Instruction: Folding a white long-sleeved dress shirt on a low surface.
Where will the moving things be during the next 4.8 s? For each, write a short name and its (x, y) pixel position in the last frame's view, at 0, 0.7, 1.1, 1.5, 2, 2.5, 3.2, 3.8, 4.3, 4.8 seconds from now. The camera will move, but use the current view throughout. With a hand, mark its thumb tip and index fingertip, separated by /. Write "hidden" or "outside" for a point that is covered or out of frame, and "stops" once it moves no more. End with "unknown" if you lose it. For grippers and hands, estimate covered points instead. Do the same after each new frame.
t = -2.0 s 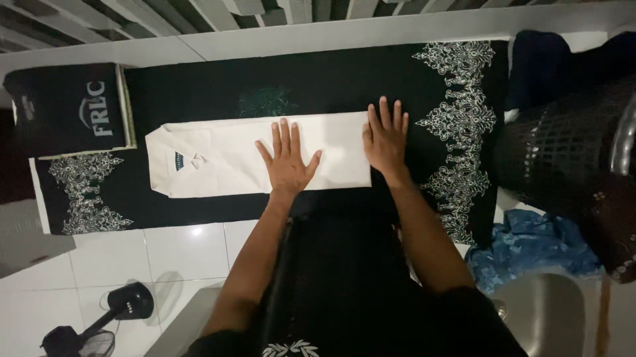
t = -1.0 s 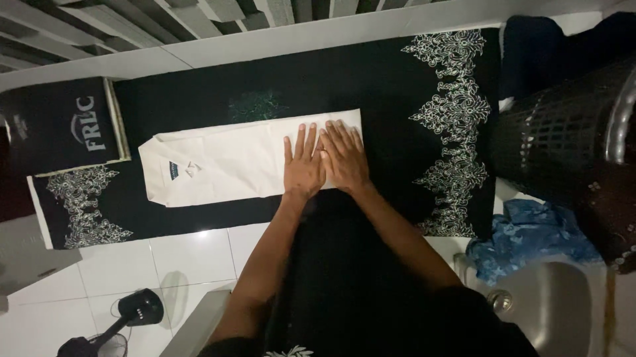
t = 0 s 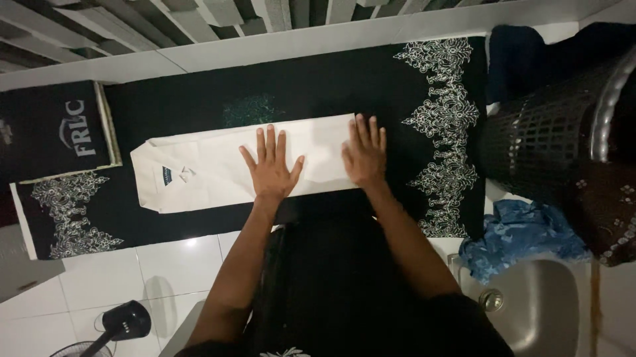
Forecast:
white dress shirt: (246, 164) (246, 164) (246, 164) (246, 164) (246, 164) (248, 167) (156, 189) (165, 184) (157, 189) (155, 198)
left hand: (302, 158)/(283, 132) (299, 153)/(277, 129) (326, 162)/(316, 136) (287, 147)/(260, 126) (280, 158)/(259, 140) (230, 155)/(203, 144) (285, 151)/(275, 129) (228, 177)/(233, 154) (175, 207)/(185, 183) (159, 223)/(172, 198)
right hand: (343, 145)/(354, 119) (341, 138)/(351, 112) (325, 154)/(326, 131) (374, 131)/(387, 111) (369, 142)/(370, 151) (364, 150)/(368, 155) (287, 149)/(295, 145) (244, 174)/(254, 142) (229, 178)/(236, 144) (206, 192)/(213, 157)

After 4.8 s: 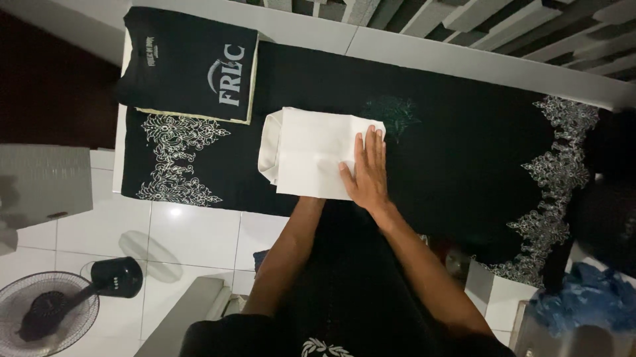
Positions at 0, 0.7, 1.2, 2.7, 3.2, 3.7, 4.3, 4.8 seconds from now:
white dress shirt: (321, 154) (318, 148) (311, 142) (319, 135) (317, 133) (314, 139) (318, 135) (313, 130)
left hand: (282, 181)/(293, 160) (286, 177)/(299, 158) (277, 172)/(293, 153) (277, 126)/(278, 116) (308, 133)/(301, 115) (344, 140)/(327, 112) (343, 149)/(325, 127) (359, 169)/(354, 179)
right hand: (341, 165)/(363, 133) (345, 161)/(365, 127) (338, 156)/(353, 123) (342, 179)/(332, 158) (373, 132)/(385, 99) (369, 116)/(368, 110) (373, 105)/(375, 104) (374, 106)/(376, 104)

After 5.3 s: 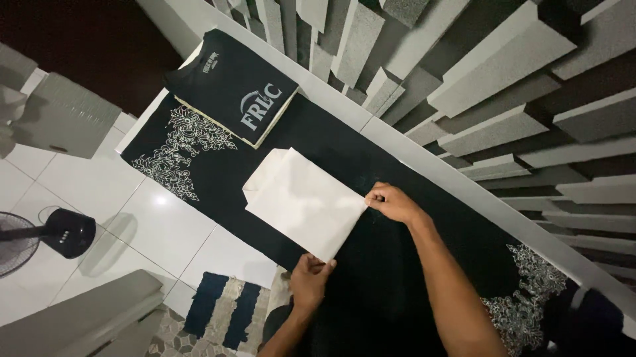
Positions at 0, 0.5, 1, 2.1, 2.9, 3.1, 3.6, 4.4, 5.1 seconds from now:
white dress shirt: (305, 203) (303, 202) (308, 198) (314, 204) (323, 199) (328, 199) (325, 200) (337, 206) (337, 206)
left hand: (331, 259)/(321, 263) (316, 248)/(317, 256) (308, 242)/(304, 243) (319, 201)/(313, 169) (277, 211)/(269, 202) (282, 205)/(276, 201) (282, 206)/(283, 204) (325, 219)/(332, 203) (339, 207)/(329, 177)
right hand: (367, 202)/(369, 204) (351, 212)/(355, 195) (312, 226)/(333, 197) (327, 222)/(357, 204) (328, 253)/(326, 238) (329, 247)/(326, 236) (331, 245)/(327, 235) (334, 241)/(349, 221) (363, 235)/(392, 218)

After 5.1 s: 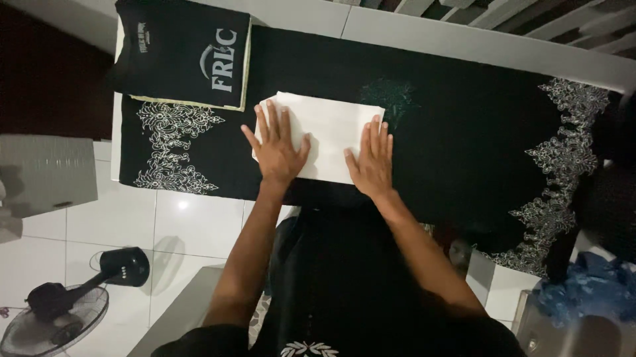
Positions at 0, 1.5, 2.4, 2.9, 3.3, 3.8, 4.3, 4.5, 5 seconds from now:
white dress shirt: (318, 138) (318, 138) (326, 135) (340, 130) (349, 130) (348, 131) (352, 132) (356, 128) (363, 116)
left hand: (308, 135)/(285, 108) (332, 134)/(308, 105) (354, 165)/(318, 142) (262, 128)/(313, 108) (294, 142)/(293, 136) (292, 146)/(293, 145) (305, 149)/(298, 149) (333, 176)/(333, 177) (389, 184)/(389, 184)
right hand: (346, 152)/(370, 122) (365, 98)/(377, 73) (361, 141)/(359, 132) (375, 172)/(350, 168) (401, 171)/(389, 163) (352, 158)/(382, 135) (412, 153)/(427, 134) (428, 137)/(427, 128) (434, 123)/(431, 122)

